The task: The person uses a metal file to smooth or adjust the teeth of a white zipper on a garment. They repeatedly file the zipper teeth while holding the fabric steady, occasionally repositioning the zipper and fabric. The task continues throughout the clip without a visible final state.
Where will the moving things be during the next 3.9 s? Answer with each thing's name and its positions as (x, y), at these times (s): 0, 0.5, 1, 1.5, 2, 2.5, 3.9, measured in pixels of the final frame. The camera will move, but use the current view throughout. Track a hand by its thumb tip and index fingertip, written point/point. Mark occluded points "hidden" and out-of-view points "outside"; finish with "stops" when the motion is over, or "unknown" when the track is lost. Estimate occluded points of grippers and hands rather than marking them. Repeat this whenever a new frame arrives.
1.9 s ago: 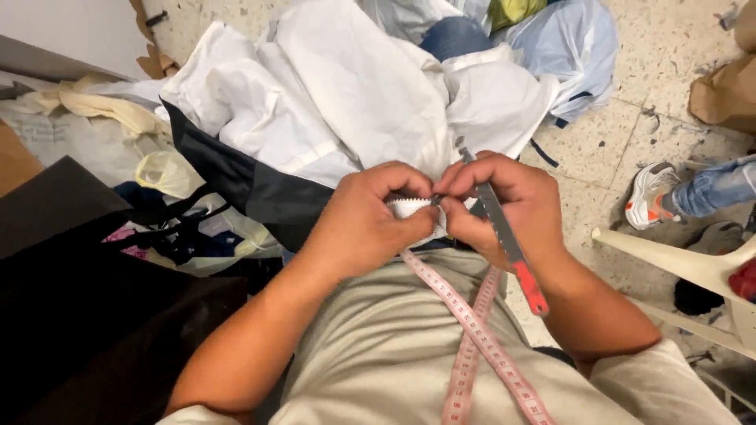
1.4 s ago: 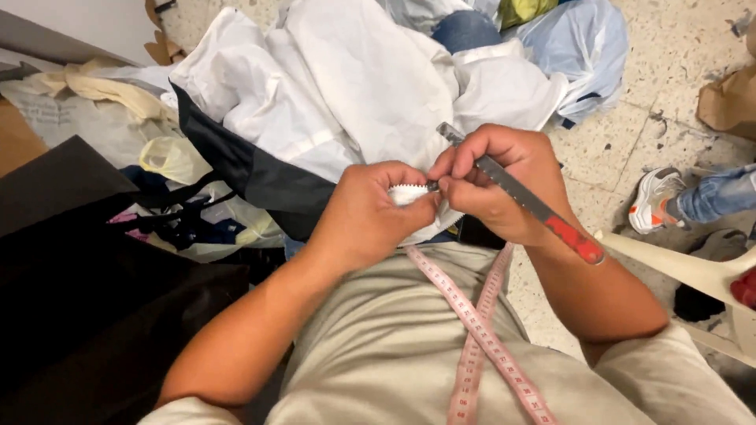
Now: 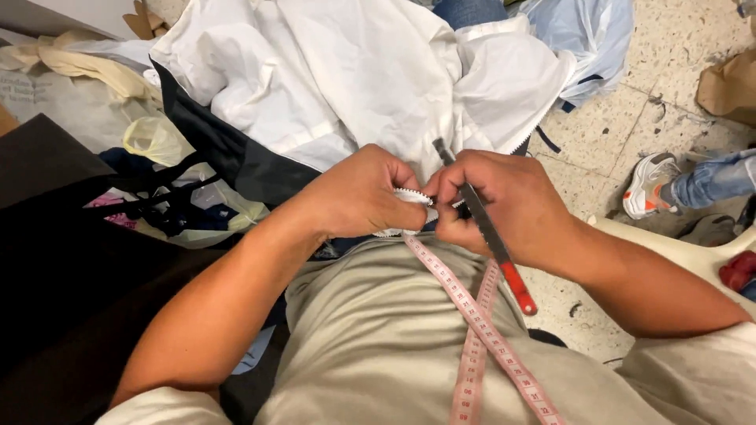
metal file blade with red end: (486, 228) (478, 222) (521, 181) (527, 188) (523, 165) (541, 165) (528, 205)
left hand: (429, 219)/(415, 217) (428, 197)/(425, 192) (428, 176)/(426, 167) (410, 178)/(413, 178) (416, 181)/(420, 186) (425, 187)/(434, 189) (424, 206)/(436, 185)
right hand: (440, 196)/(447, 199) (446, 185)/(451, 191) (448, 180)/(468, 149) (451, 169)/(468, 150) (438, 171)/(453, 155) (441, 183)/(456, 164) (454, 202)/(459, 186)

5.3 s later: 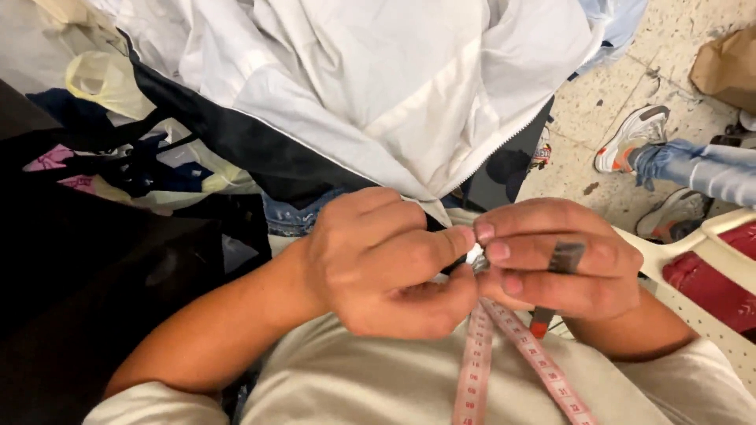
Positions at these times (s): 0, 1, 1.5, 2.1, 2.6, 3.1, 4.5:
metal file blade with red end: (555, 281) (559, 294) (567, 297) (551, 274) (561, 219) (536, 223) (507, 226)
white and black zippered jacket: (369, 80) (369, 90) (368, 90) (368, 84) (359, 79) (352, 76) (342, 78)
left hand: (461, 253)/(443, 274) (459, 258)/(425, 276) (455, 263)/(456, 262) (462, 246)/(467, 228) (443, 209)/(444, 221) (437, 201)/(429, 223) (436, 184)/(437, 177)
right hand: (476, 280)/(510, 278) (466, 284)/(503, 291) (475, 288)/(506, 297) (479, 257)/(502, 251) (474, 206)/(507, 200) (450, 211)/(483, 207) (454, 175)/(469, 200)

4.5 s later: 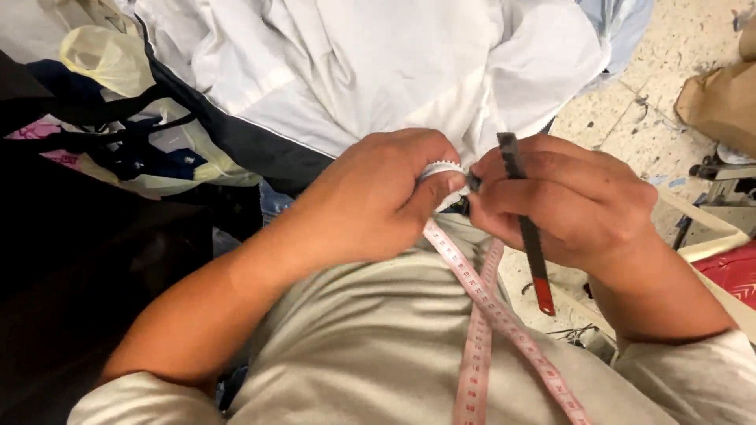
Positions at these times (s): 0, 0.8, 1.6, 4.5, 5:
metal file blade with red end: (527, 224) (570, 192) (536, 198) hidden hidden
left hand: (457, 180)/(454, 174) (460, 185)/(464, 173) (439, 204)/(448, 186) unknown
right hand: (476, 171)/(491, 197) (460, 196)/(494, 172) (452, 215)/(465, 182) unknown

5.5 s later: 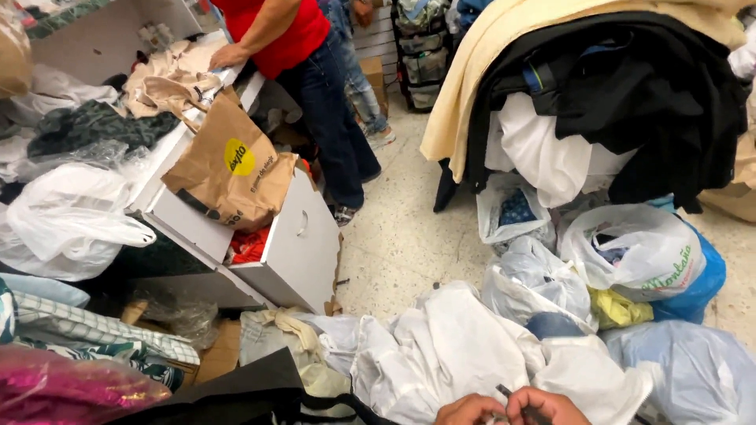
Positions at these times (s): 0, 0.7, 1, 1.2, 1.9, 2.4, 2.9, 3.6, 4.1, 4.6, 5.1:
metal file blade with red end: (508, 394) (580, 385) (574, 412) (566, 420) outside outside outside outside outside outside outside
white and black zippered jacket: (463, 357) (467, 310) (467, 340) (463, 351) (465, 380) (463, 381) (466, 383) (476, 382) stops
left hand: (503, 417)/(505, 413) (505, 375)/(508, 369) (501, 391)/(506, 387) (496, 403)/(502, 397) outside/(504, 420) outside/(496, 414) outside/(508, 418) outside outside outside outside
right hand: outside/(511, 412) (516, 393)/(531, 366) (515, 411)/(531, 393) (515, 424)/(527, 401) outside outside outside outside outside outside outside

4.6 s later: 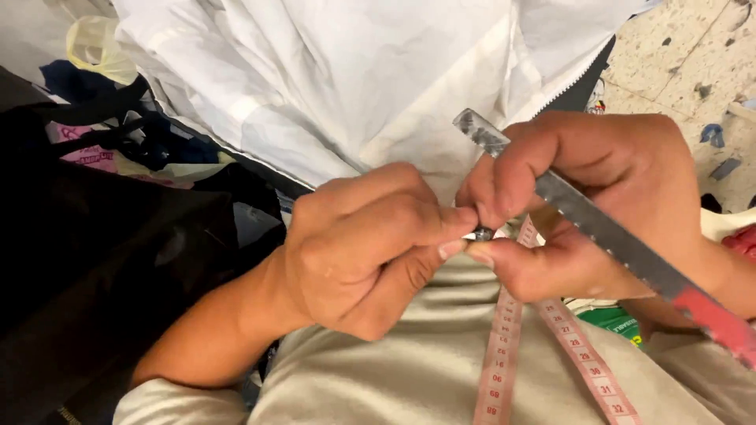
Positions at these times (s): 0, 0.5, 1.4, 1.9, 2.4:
metal file blade with red end: (608, 236) (611, 223) (598, 218) (602, 218) (551, 270)
white and black zippered jacket: (372, 71) (365, 71) (366, 71) (365, 54) (401, 10)
left hand: (449, 235)/(463, 221) (444, 234)/(467, 214) (444, 226)/(464, 204) (429, 210)/(444, 192) (355, 63)/(353, 36)
right hand: (474, 248)/(509, 213) (471, 253)/(508, 211) (466, 236)/(491, 206) (501, 187)/(521, 181) (507, 232)/(474, 220)

